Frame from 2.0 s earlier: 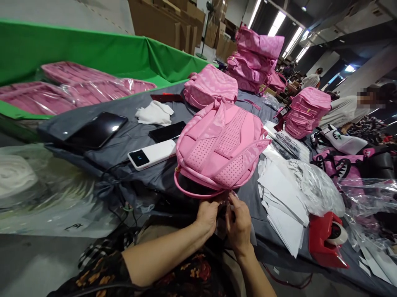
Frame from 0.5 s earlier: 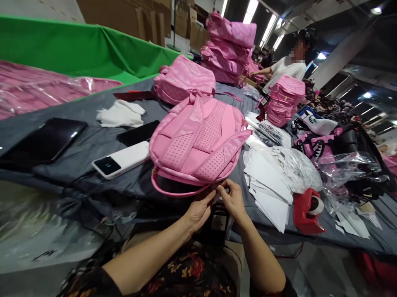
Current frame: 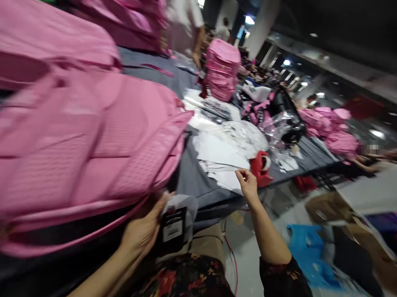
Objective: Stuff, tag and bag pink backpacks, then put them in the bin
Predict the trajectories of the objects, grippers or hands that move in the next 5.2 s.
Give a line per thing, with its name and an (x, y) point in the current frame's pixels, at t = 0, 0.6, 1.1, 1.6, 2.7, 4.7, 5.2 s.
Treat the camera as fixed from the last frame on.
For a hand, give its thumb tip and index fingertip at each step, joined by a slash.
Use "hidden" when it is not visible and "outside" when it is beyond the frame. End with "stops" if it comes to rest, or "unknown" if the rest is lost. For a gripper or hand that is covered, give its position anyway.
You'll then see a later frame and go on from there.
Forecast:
pink backpack: (87, 148) (87, 148) (87, 148) (87, 148) (87, 148) (144, 160) (126, 163)
left hand: (172, 190)/(169, 189) (180, 199)/(172, 190) (176, 195)/(171, 191) (169, 195)/(168, 185) (164, 192)/(164, 187) unknown
right hand: (239, 171)/(237, 173) (272, 171)/(273, 177) (228, 179)/(230, 187) (167, 189)/(172, 192) (155, 193)/(169, 201) (12, 115)/(31, 128) (28, 98)/(10, 74)

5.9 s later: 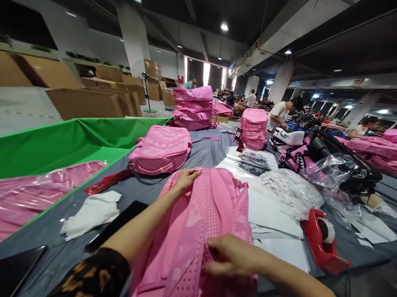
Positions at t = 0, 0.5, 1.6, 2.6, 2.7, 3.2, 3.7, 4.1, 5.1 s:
pink backpack: (202, 231) (204, 228) (204, 230) (200, 258) (202, 258) (205, 245) (201, 233) (206, 230) (203, 219)
left hand: (202, 170)/(198, 175) (218, 170)/(218, 169) (216, 295)/(206, 295) (200, 197)/(197, 190) (200, 193)/(197, 187) (219, 201)/(216, 183) (213, 199)/(212, 182) (214, 196)/(213, 181) (208, 186)/(210, 176)
right hand: (202, 277)/(200, 276) (243, 171)/(244, 179) (220, 175)/(222, 171) (216, 195)/(216, 191) (215, 192)/(216, 188) (218, 186)/(216, 184) (219, 182)/(215, 176) (214, 177)/(215, 174) unknown

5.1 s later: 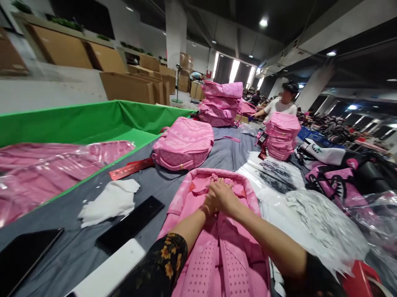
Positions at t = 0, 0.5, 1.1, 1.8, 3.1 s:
pink backpack: (217, 235) (213, 230) (214, 242) (212, 287) (216, 244)
left hand: (227, 196)/(230, 185) (233, 253)/(231, 253) (222, 242)/(224, 227) (220, 282)/(218, 240) (227, 232)/(229, 212)

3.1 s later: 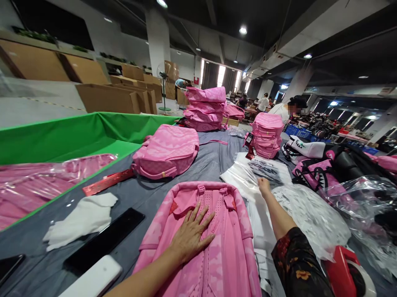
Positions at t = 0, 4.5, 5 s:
pink backpack: (202, 247) outside (198, 289)
left hand: (212, 235)/(215, 214) outside outside

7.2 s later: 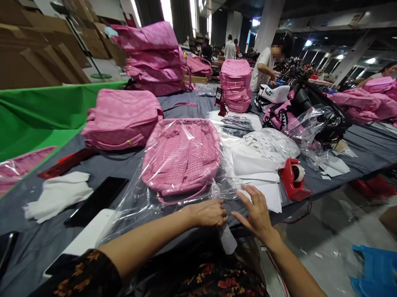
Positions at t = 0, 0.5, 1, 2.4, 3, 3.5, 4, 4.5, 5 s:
clear plastic bag: (179, 177) (189, 171) (186, 178) hidden (183, 182) (178, 187) (177, 176) (180, 173) (181, 173)
right hand: (232, 211)/(233, 195) (245, 162)/(238, 158) (250, 191)/(247, 189) unknown

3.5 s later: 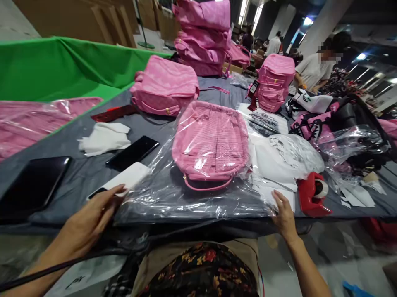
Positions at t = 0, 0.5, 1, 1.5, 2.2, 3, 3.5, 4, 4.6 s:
clear plastic bag: (205, 165) (208, 154) (211, 153) (212, 153) (211, 149) (208, 147) (212, 146) (212, 147) (214, 150)
left hand: (119, 205)/(130, 190) (131, 195)/(149, 189) (183, 172)/(178, 160) (207, 180)/(203, 182) (214, 174)/(201, 180) (215, 173)/(205, 177) (214, 171)/(204, 178) (212, 171)/(202, 178) (188, 169)/(187, 169)
right hand: (269, 205)/(272, 195) (280, 195)/(269, 194) (270, 178)/(266, 182) (273, 179)/(266, 181) (323, 197)/(320, 201) (329, 212)/(327, 226) (227, 176)/(234, 177) (229, 168)/(233, 158) (225, 190)/(222, 173)

